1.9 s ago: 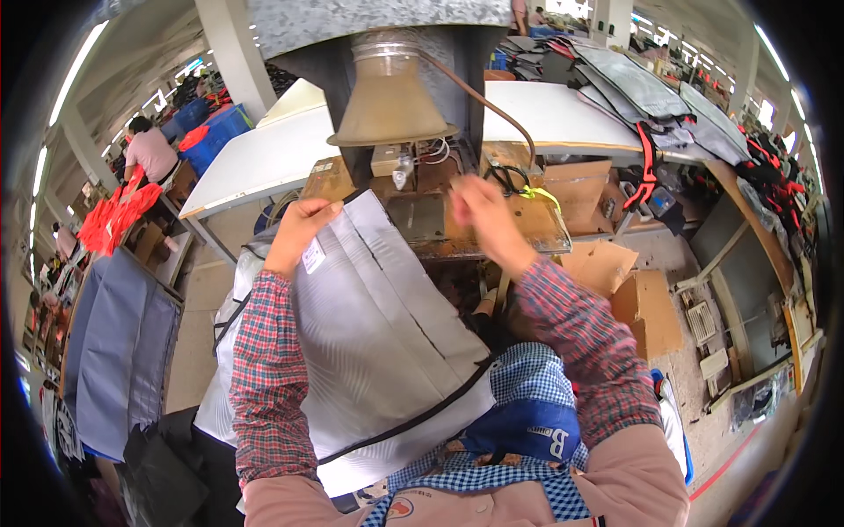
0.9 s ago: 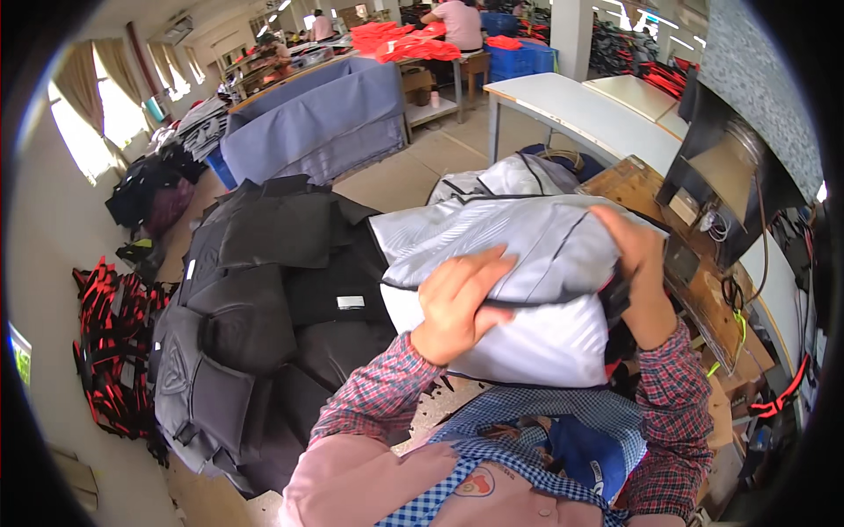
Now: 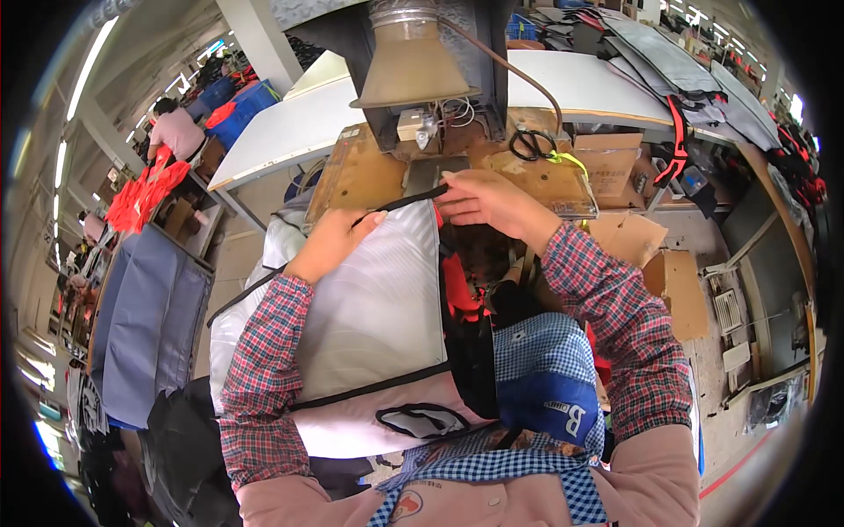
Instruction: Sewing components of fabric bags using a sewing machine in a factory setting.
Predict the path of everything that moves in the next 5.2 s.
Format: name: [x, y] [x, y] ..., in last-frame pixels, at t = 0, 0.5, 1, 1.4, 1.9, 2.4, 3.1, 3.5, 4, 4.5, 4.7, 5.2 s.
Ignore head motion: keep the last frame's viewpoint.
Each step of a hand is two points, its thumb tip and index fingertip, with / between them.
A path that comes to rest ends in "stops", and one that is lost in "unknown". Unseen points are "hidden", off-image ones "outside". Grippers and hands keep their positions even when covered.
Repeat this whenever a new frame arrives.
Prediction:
silver fabric bag with black trim: [380, 323] [382, 303] [386, 293] [389, 293] [364, 306] [459, 330] [563, 358] [525, 376] [508, 345] [514, 296] [514, 289] [507, 281]
left hand: [381, 217]/[368, 224] [381, 187]/[369, 201] [381, 170]/[369, 183] [379, 167]/[367, 182] [346, 180]/[338, 191] [509, 224]/[427, 135] [578, 462]/[578, 451] [569, 479]/[570, 470] [400, 214]/[412, 212] [410, 158]/[414, 171] [410, 152]/[415, 163] [409, 141]/[415, 151]
right hand: [449, 178]/[441, 189] [433, 162]/[437, 173] [435, 147]/[435, 157] [438, 145]/[436, 153] [464, 208]/[457, 190] [563, 261]/[552, 244] [736, 345]/[730, 326] [518, 272]/[531, 272] [511, 234]/[530, 237] [499, 181]/[516, 185] [497, 172]/[511, 177] [492, 163]/[503, 166]

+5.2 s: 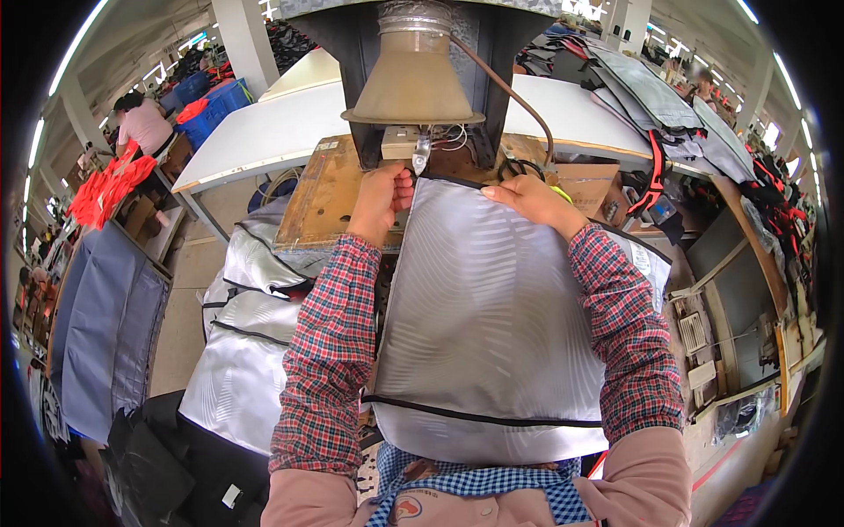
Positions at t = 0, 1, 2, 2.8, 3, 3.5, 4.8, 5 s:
silver fabric bag with black trim: [493, 316] [513, 342] [519, 401] [557, 433] [628, 459] [637, 429] [532, 318] [527, 312]
left hand: [398, 162]/[404, 173] [321, 180]/[318, 199] [368, 263]/[367, 228] [494, 453]/[521, 448] [604, 421]/[637, 408] [550, 369]/[538, 315] [413, 190]/[416, 198] [408, 183]/[413, 190]
right hand: [487, 194]/[494, 197] [527, 228]/[540, 237] [560, 301]/[571, 310] [567, 350]/[577, 327] [694, 433]/[693, 413] [741, 363]/[763, 339] [520, 202]/[539, 206] [514, 193]/[535, 200]

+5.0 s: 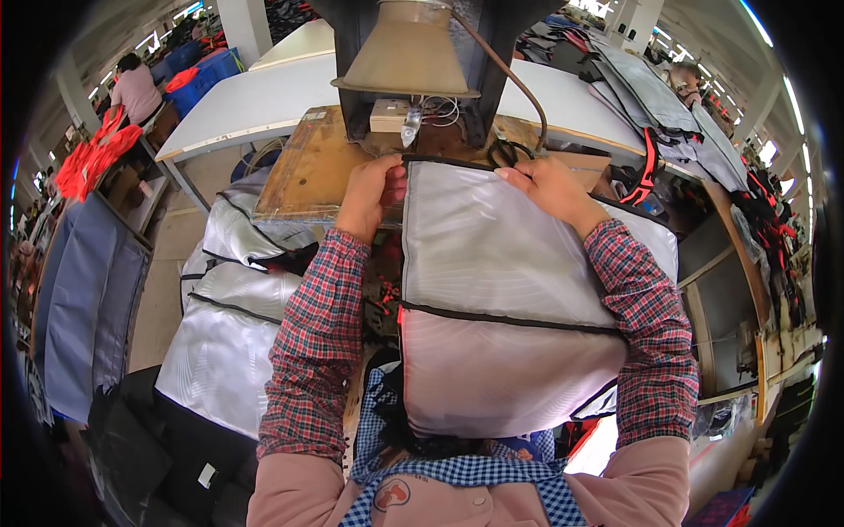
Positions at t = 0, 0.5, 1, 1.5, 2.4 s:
silver fabric bag with black trim: [509, 296] [504, 289] [504, 288] [506, 288] [557, 355]
left hand: [395, 156]/[399, 164] [389, 144]/[395, 151] [393, 141]/[396, 146] [284, 169]/[290, 174] [372, 329]/[373, 317]
right hand: [504, 174]/[525, 183] [498, 161]/[519, 175] [500, 162]/[522, 175] [515, 158]/[540, 170] [652, 272]/[652, 283]

